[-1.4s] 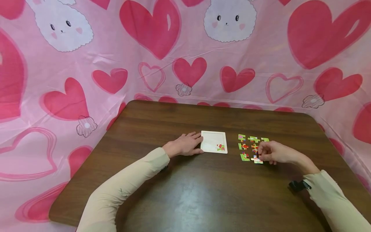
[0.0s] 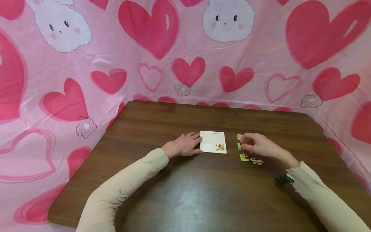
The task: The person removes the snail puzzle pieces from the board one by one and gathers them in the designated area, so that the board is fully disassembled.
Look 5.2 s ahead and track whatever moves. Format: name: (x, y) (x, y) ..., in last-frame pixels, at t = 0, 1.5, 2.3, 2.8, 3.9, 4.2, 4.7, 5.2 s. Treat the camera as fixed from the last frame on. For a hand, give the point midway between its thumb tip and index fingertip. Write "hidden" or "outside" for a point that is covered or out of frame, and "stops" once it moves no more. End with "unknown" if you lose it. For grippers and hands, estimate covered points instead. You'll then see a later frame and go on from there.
green and red puzzle corner piece: (220, 148) (220, 148) (220, 147) (221, 146) (243, 145) (252, 146) (267, 156) hidden
right hand: (242, 147) (222, 150) (223, 148) (223, 146) (247, 145) (256, 147) (270, 155) unknown

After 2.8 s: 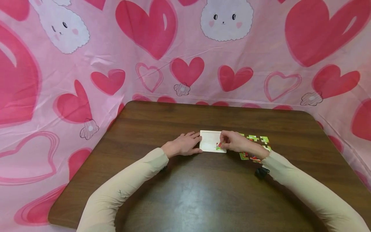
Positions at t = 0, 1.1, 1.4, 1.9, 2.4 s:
green and red puzzle corner piece: (220, 146) (242, 144) (252, 146) (266, 154) hidden
right hand: (223, 146) (247, 144) (256, 146) (270, 154) unknown

